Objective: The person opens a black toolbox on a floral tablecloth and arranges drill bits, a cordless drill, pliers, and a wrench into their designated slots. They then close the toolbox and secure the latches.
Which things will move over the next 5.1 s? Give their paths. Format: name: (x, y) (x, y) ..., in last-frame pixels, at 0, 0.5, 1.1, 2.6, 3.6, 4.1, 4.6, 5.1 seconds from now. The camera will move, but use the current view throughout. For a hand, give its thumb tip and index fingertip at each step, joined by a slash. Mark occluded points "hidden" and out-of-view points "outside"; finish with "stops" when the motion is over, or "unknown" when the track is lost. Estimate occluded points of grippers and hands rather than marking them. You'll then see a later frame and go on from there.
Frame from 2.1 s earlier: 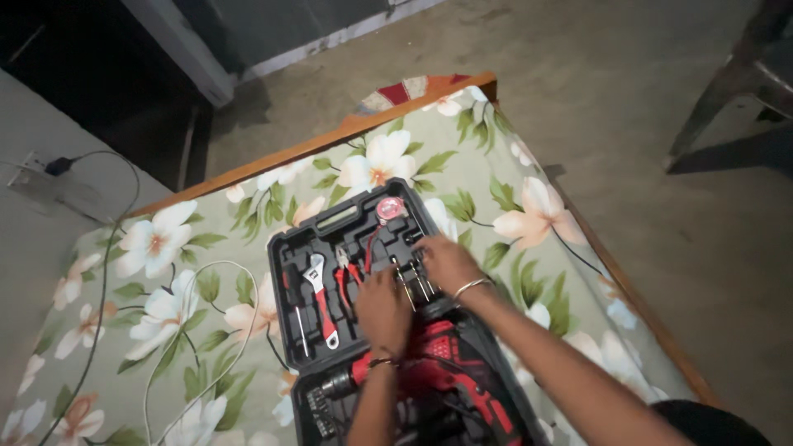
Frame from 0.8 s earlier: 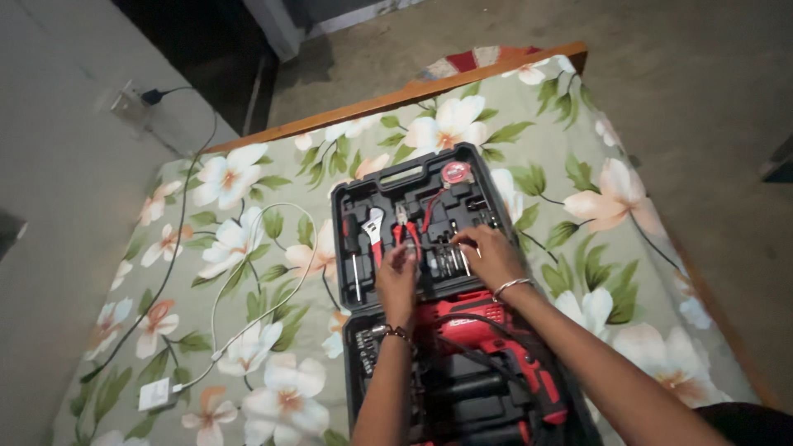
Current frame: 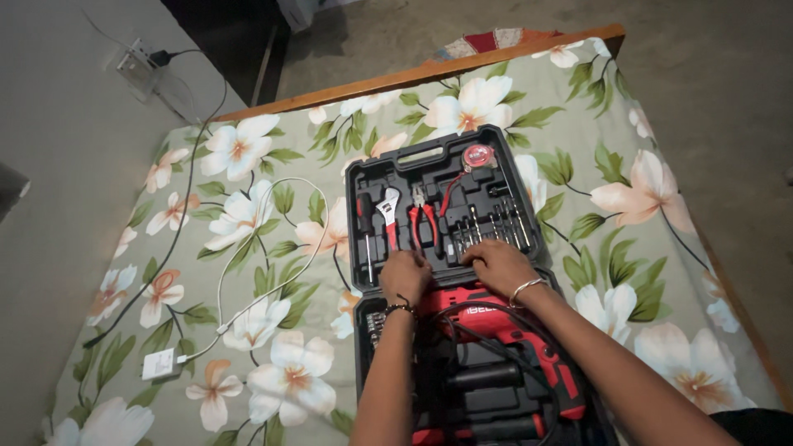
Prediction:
left hand: (426, 265)/(422, 264) (433, 265)/(427, 265) (445, 266)/(439, 264) (459, 260)/(455, 265) (454, 260)/(454, 264) (455, 258)/(452, 259) (367, 235)/(340, 221) (358, 242)/(350, 221)
right hand: (478, 261)/(468, 260) (475, 260)/(472, 262) (507, 244)/(497, 236) (499, 261)/(489, 258) (506, 257)/(502, 252) (506, 249)/(498, 232) (516, 216)/(528, 177) (521, 201)/(524, 167)

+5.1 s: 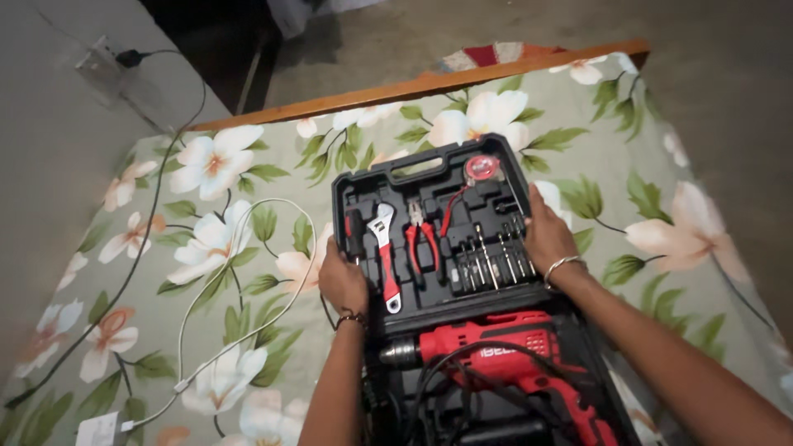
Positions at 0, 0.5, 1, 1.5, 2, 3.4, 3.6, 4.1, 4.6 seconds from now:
black plastic toolbox: (456, 312) (468, 331) (461, 336) (461, 333) (452, 320) (475, 357) stops
silver drill bit: (492, 271) (492, 271) (492, 271) (492, 271) (492, 271) (492, 271) (492, 271) (489, 297) (518, 253)
left hand: (342, 262)/(333, 236) (332, 256)/(324, 237) (328, 248)/(322, 233) (305, 246)/(291, 227) (299, 245)/(284, 226) (313, 261)/(327, 257) (351, 275)/(358, 267) (467, 295)/(460, 292) (476, 289)/(475, 261)
right hand: (529, 220)/(533, 182) (546, 220)/(555, 184) (544, 222)/(553, 187) (556, 208)/(575, 169) (553, 208)/(575, 169) (537, 177)/(525, 175) (527, 245)/(520, 238) (505, 284)/(498, 280) (534, 253)/(532, 251)

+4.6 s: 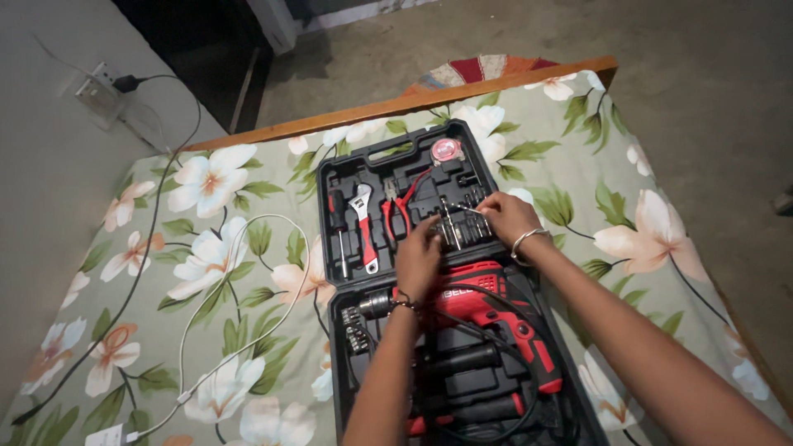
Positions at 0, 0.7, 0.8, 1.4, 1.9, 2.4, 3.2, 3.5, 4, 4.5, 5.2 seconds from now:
black plastic toolbox: (428, 273) (428, 273) (428, 273) (428, 273) (436, 268) (437, 266) (420, 242) (412, 246) (416, 270) (419, 303) (429, 314)
silver drill bit: (470, 209) (466, 225) (467, 225) (472, 228) (479, 228) (479, 228) hidden hidden hidden hidden hidden
left hand: (438, 237)/(436, 217) (462, 245)/(466, 220) (461, 242)/(463, 218) (445, 234)/(444, 212) (351, 231)/(316, 229) (332, 219)/(328, 215) (274, 212)/(299, 202) (241, 205)/(289, 207) (229, 194)/(275, 188) (254, 229)/(291, 229) (292, 290)/(305, 286)
right hand: (485, 212)/(484, 212) (475, 232)/(469, 225) (477, 232)/(470, 225) (490, 227)/(481, 211) (492, 195)/(505, 167) (496, 181)/(500, 155) (499, 149)/(503, 140) (517, 131)/(500, 148) (532, 115)/(489, 159) (525, 149)/(511, 165) (537, 231)/(520, 212)

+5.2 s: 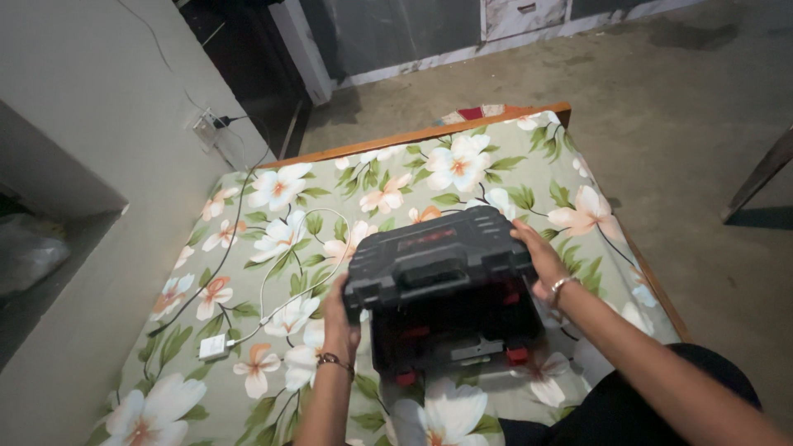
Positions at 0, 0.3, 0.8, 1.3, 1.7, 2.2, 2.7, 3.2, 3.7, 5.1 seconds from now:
black plastic toolbox: (441, 285) (444, 284) (441, 288) (438, 288) (438, 284) (429, 269) (419, 241) stops
left hand: (343, 273)/(352, 272) (360, 299)/(354, 287) (377, 322)/(362, 309) (380, 326)/(364, 310) (378, 326)/(369, 315) (368, 306)/(358, 302) (363, 277)/(354, 274) (374, 283)/(374, 260) (392, 310)/(382, 271) (372, 304)/(381, 271)
right hand: (517, 233)/(507, 221) (518, 263)/(515, 242) (514, 295)/(521, 265) (507, 305)/(517, 272) (505, 305)/(499, 284) (494, 280)/(495, 262) (479, 250)/(477, 237) (474, 268)/(471, 242) (489, 294)/(466, 247) (493, 268)/(465, 250)

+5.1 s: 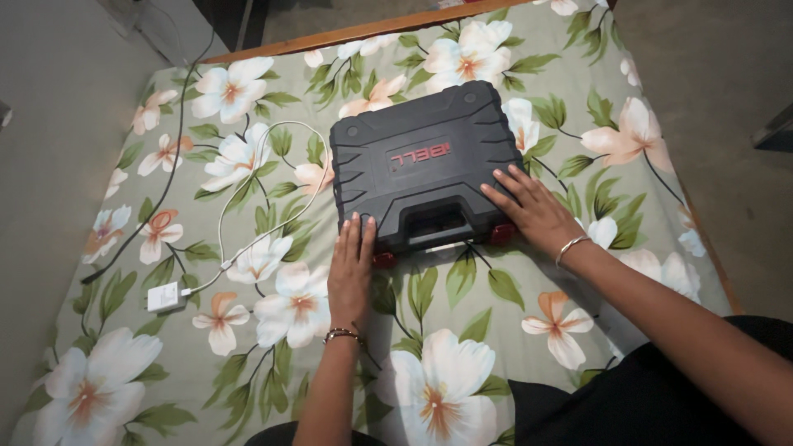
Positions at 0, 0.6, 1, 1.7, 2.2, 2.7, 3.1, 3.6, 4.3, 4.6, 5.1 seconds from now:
left hand: (360, 258)/(370, 217) (356, 258)/(371, 219) (354, 260)/(373, 219) (370, 253)/(371, 223) (372, 253)/(370, 224) (373, 255)/(375, 225) (387, 262)/(371, 222) (385, 264)/(371, 223) (374, 256)/(373, 220) (375, 257)/(372, 225) (500, 231)/(475, 182)
right hand: (519, 211)/(485, 187) (511, 243)/(488, 190) (509, 226)/(489, 189) (507, 222)/(489, 187) (504, 227)/(489, 186) (510, 241)/(484, 186) (503, 237)/(484, 186) (514, 234)/(484, 189) (519, 241)/(480, 186) (522, 237)/(480, 186) (516, 224)/(489, 193)

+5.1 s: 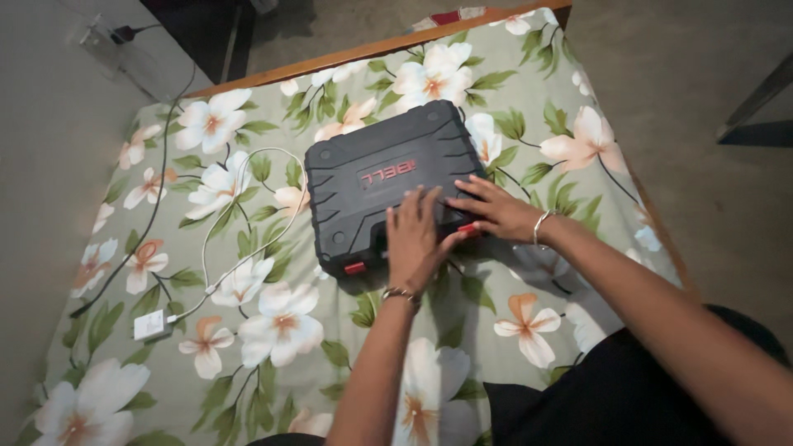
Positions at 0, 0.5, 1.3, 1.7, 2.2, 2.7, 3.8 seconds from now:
black plastic toolbox: (395, 187) (395, 187) (395, 187) (395, 187) (395, 187) (395, 179) (384, 202)
left hand: (460, 234)/(433, 190) (466, 229)/(451, 188) (467, 245)/(451, 186) (453, 232)/(448, 186) (452, 224)/(450, 184) (394, 240)/(370, 197) (381, 223)/(362, 178)
right hand: (479, 227)/(451, 201) (475, 229)/(458, 199) (469, 246)/(456, 202) (472, 237)/(455, 202) (467, 240)/(457, 201) (431, 247)/(415, 192) (423, 216)/(424, 159)

